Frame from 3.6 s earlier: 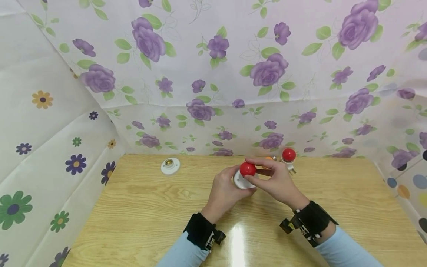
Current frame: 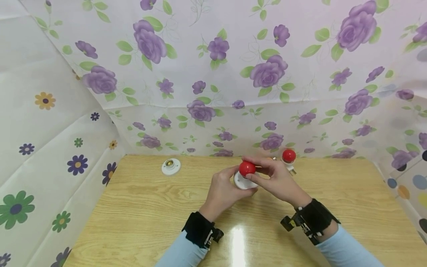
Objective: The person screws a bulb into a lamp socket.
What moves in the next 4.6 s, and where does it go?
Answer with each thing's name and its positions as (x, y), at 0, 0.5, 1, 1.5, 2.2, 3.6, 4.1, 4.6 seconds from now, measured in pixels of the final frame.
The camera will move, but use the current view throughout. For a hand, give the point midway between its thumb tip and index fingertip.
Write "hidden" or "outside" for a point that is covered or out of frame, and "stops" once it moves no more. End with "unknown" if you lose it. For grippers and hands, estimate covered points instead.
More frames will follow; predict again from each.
right hand: (244, 167) (245, 167) (245, 166) (243, 167) (244, 169) (245, 166) (252, 164) (246, 175)

